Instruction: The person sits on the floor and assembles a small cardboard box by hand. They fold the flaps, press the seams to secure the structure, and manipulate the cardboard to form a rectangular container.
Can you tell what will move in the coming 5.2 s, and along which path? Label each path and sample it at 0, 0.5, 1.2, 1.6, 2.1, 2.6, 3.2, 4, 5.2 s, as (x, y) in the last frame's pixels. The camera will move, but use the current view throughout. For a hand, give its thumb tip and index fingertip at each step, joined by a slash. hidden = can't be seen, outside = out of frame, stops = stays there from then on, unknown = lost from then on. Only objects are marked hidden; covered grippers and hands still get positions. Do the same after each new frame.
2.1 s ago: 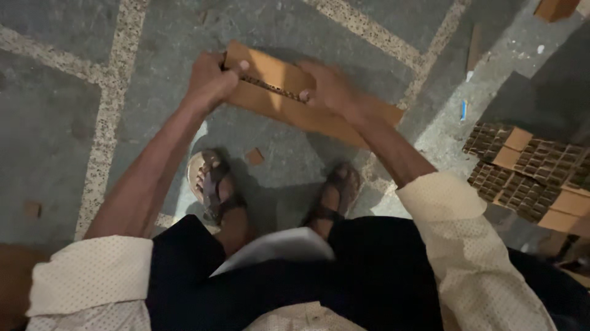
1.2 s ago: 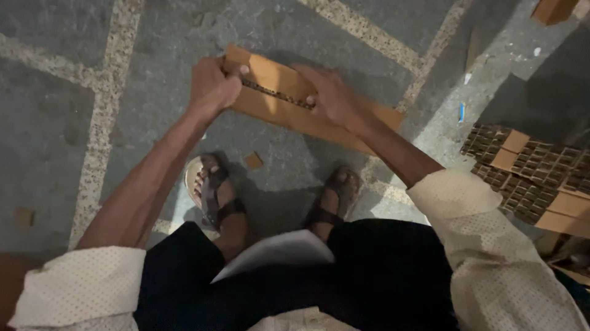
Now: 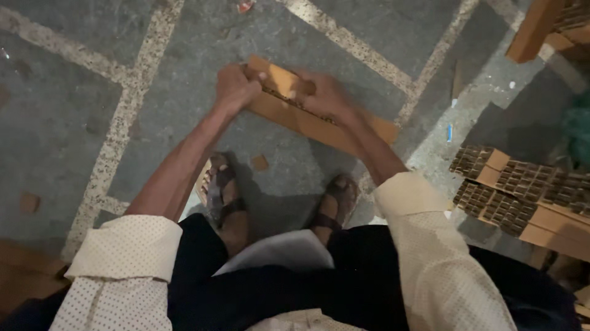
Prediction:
long brown cardboard box: (312, 109) (313, 108) (320, 111) (323, 103) (321, 117) stops
left hand: (261, 77)/(254, 74) (263, 75)/(256, 71) (261, 78)/(253, 74) (237, 49)/(250, 67) (252, 69)/(233, 68) (326, 97)/(316, 92) (320, 93)/(309, 92) (325, 89)/(317, 90) (321, 94)/(315, 90)
right hand: (294, 95)/(293, 71) (287, 92)/(291, 70) (348, 82)/(358, 72) (398, 114)/(392, 112) (398, 106)/(398, 115) (348, 91)/(345, 94) (373, 96)/(371, 103) (412, 109)/(407, 109) (350, 118)/(363, 101)

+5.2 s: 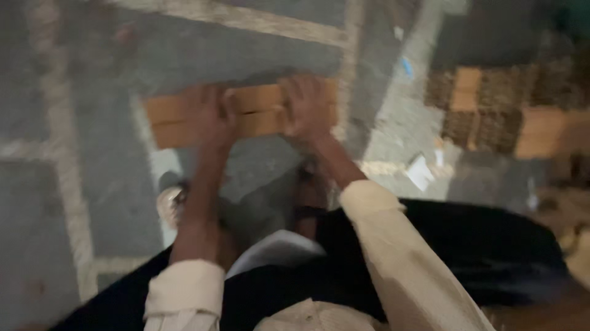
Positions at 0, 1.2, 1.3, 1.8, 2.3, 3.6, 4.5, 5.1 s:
long brown cardboard box: (244, 112) (242, 110) (241, 110) (247, 110) (252, 108) (246, 110) (256, 109) (257, 109)
left hand: (234, 92)/(226, 89) (137, 91)/(138, 92) (137, 93)/(138, 93) (135, 93)/(135, 89) (133, 91)/(135, 91) (125, 100)/(133, 96) (203, 82)/(192, 64) (258, 43)/(234, 22)
right hand: (278, 105)/(286, 81) (254, 80)/(259, 83) (254, 80)/(260, 83) (317, 69)/(319, 77) (338, 64)/(337, 68) (134, 68)/(152, 67) (310, 50)/(314, 59) (309, 52)/(312, 63)

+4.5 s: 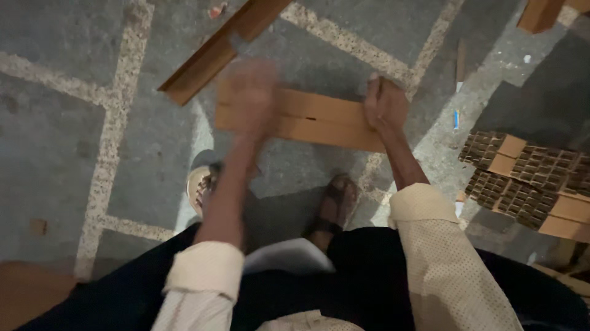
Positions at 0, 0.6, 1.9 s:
left hand: (275, 81)/(270, 62) (334, 59)/(317, 34) (308, 58)/(288, 37)

